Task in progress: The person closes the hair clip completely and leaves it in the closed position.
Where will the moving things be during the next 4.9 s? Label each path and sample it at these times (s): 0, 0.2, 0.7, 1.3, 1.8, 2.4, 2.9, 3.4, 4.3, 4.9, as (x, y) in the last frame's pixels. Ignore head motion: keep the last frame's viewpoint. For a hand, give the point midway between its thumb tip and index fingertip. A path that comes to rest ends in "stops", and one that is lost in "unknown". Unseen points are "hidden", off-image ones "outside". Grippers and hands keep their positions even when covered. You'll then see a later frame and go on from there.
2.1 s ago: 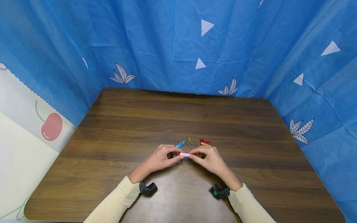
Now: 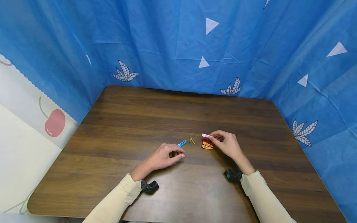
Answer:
right hand: (210, 138) (211, 138) (211, 139) (211, 139) (212, 139) (205, 139) (196, 141) (188, 142) (186, 144) (191, 144)

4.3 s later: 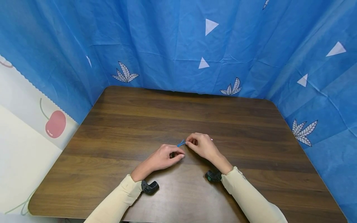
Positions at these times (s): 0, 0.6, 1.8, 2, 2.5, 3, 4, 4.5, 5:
blue hair clip: (182, 144) (186, 144) (187, 150) (187, 152) (186, 152) (186, 154) stops
right hand: (186, 144) (191, 144) (193, 154) (191, 155) (189, 153) (188, 158) stops

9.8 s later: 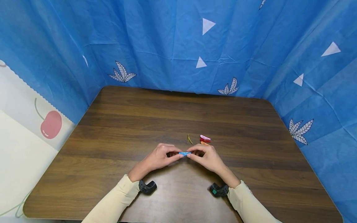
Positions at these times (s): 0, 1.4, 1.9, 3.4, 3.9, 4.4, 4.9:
blue hair clip: (185, 154) (184, 154) (185, 153) (198, 135) (202, 133) stops
right hand: (187, 156) (187, 156) (188, 155) (202, 138) (206, 135) stops

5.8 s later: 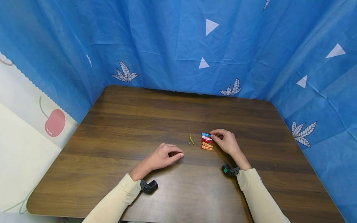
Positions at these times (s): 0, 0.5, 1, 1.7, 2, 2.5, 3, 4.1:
right hand: (211, 135) (212, 135) (211, 134) (206, 136) (202, 139) (196, 143) (193, 144) (192, 145)

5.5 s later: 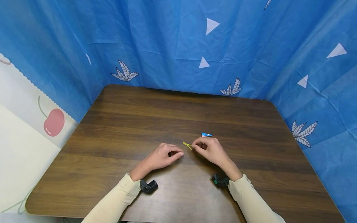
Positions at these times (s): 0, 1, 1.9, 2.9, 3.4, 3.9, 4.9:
yellow hair clip: (188, 146) (187, 152) (188, 153) (187, 152) (186, 151) (185, 151) (185, 154)
right hand: (192, 148) (193, 152) (192, 153) (192, 154) (192, 154) (189, 152) (188, 156)

